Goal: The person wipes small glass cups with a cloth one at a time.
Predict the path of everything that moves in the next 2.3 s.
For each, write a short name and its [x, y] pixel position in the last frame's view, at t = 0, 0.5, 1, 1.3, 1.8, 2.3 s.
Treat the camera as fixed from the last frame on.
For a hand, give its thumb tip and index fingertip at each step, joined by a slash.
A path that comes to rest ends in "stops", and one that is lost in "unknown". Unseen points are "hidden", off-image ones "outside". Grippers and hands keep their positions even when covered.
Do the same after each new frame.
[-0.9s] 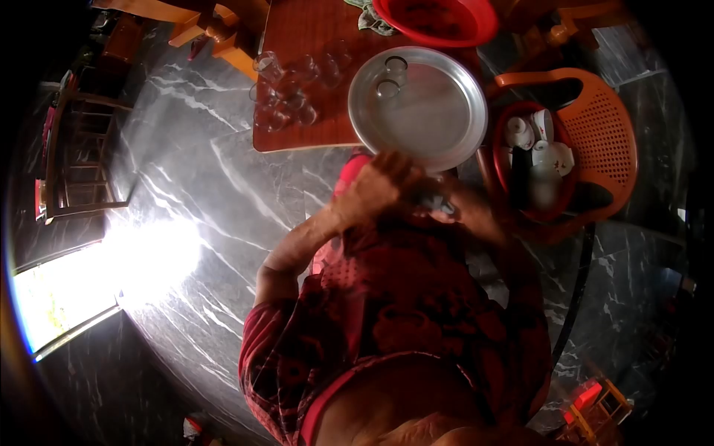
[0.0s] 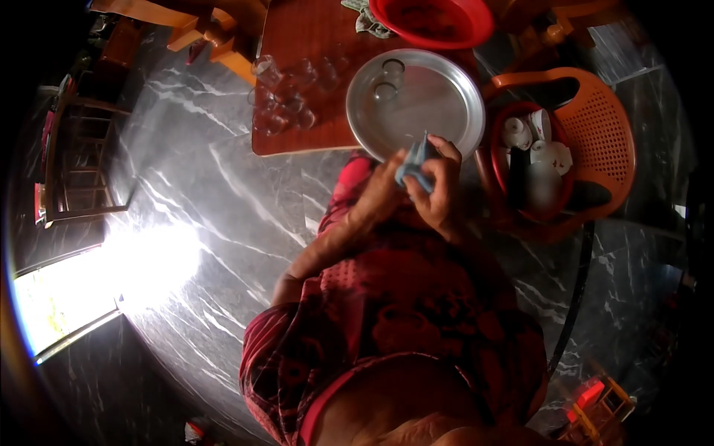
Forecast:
blue-grey cloth: [416, 165] [432, 144] [391, 188] [397, 168] [438, 153] [390, 187]
left hand: [400, 154]/[417, 157] [391, 166]/[413, 166] [383, 152]/[400, 156] [389, 155]/[412, 163] [389, 160]/[410, 162] [377, 154]/[395, 155]
right hand: [406, 176]/[425, 163] [431, 148]/[439, 134] [390, 199]/[400, 187] [402, 172]/[411, 165] [448, 139]/[448, 133] [380, 192]/[395, 172]

